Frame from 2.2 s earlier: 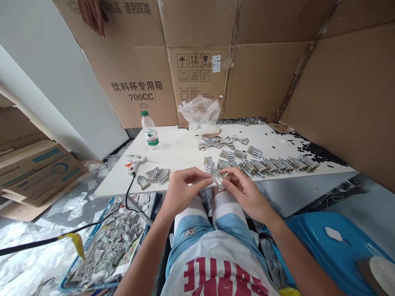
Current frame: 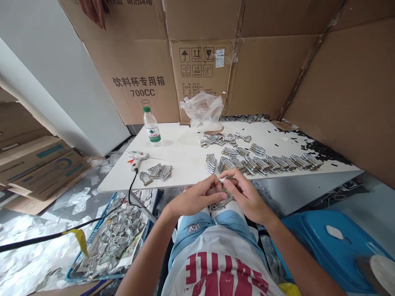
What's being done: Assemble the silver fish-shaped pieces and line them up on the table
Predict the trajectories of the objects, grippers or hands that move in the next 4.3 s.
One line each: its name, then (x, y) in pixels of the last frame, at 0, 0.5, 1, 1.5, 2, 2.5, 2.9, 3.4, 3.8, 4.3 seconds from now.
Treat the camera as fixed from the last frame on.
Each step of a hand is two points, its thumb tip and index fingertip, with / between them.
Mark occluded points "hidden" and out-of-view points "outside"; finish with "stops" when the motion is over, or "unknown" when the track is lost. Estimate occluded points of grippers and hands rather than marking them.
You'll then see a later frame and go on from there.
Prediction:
silver fish-shaped piece: (222, 192) (223, 193) (222, 194) (217, 192) (216, 188) (219, 184) (217, 186) (219, 190) (244, 145) (243, 148)
left hand: (229, 195)/(223, 195) (230, 196)/(223, 197) (231, 194)/(221, 199) (225, 186)/(213, 191) (214, 169)/(216, 176) (221, 180)/(216, 188) (219, 184)/(210, 193) (222, 189)/(209, 197) (217, 182)/(215, 198) (215, 213)/(211, 218)
right hand: (225, 181)/(218, 178) (225, 181)/(220, 180) (224, 182)/(220, 184) (222, 183)/(218, 183) (223, 181)/(221, 181) (223, 180)/(221, 178) (224, 185)/(219, 184) (227, 199)/(220, 197) (250, 153)/(249, 152) (244, 150)/(245, 150)

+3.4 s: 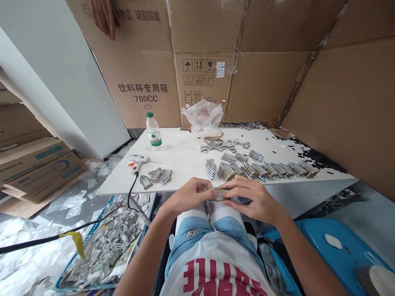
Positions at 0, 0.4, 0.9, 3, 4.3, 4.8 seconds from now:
silver fish-shaped piece: (219, 194) (243, 152) (242, 155) hidden hidden hidden
left hand: (222, 193)/(209, 201) (217, 187)/(215, 202) (214, 219)/(210, 224) (219, 235)/(219, 230) (209, 232)/(206, 232) (216, 260)/(207, 262)
right hand: (227, 203)/(220, 202) (248, 160)/(248, 158) (244, 156)/(244, 156) (256, 165)/(259, 172) (230, 266)/(235, 268) (235, 252)/(237, 262)

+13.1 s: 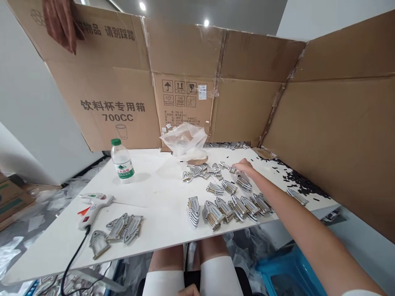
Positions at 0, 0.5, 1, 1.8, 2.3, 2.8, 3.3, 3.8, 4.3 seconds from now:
silver fish-shaped piece: (233, 169) (233, 167) (267, 176) (228, 234) (216, 254) (215, 257) (213, 263) (205, 261) (230, 191)
right hand: (234, 162)/(238, 161) (231, 164)/(235, 164) (263, 176)/(264, 178) (227, 245)/(223, 226) (217, 273)/(209, 239) (216, 276)/(208, 248) (221, 282)/(210, 253) (218, 282)/(210, 278) (225, 193)/(227, 195)

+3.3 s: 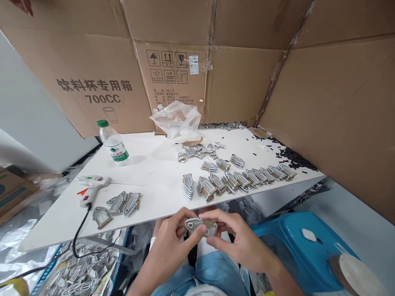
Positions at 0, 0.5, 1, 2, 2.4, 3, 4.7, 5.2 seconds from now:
silver fish-shaped piece: (201, 226) (194, 224) (219, 167) (191, 173) stops
silver fish-shaped piece: hidden hidden hidden hidden (190, 145) (220, 213) (207, 238) (208, 238)
right hand: (206, 239)/(198, 218) (204, 239)/(196, 237) (214, 168)/(216, 170) (193, 158)/(185, 154) (188, 148)/(188, 145) (217, 202)/(212, 207) unknown

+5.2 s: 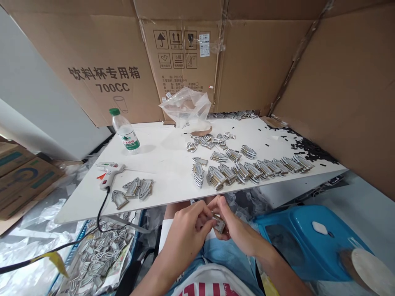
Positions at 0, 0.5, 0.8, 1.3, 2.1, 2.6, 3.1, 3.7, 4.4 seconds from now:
silver fish-shaped piece: (217, 222) (205, 212) (202, 219) (205, 219) (296, 169) (290, 168) (295, 164) hidden hidden
silver fish-shaped piece: (229, 135) (229, 135) (229, 135) (229, 135) (229, 135) (229, 135) (229, 135) (218, 138) (217, 131)
left hand: (214, 220)/(211, 224) (209, 214)/(211, 211) (206, 215)/(201, 213) (202, 220)/(196, 220) (207, 209)/(201, 222) (207, 211)/(202, 223) (207, 211)/(204, 222) (203, 220)/(208, 215) (190, 205)/(191, 206)

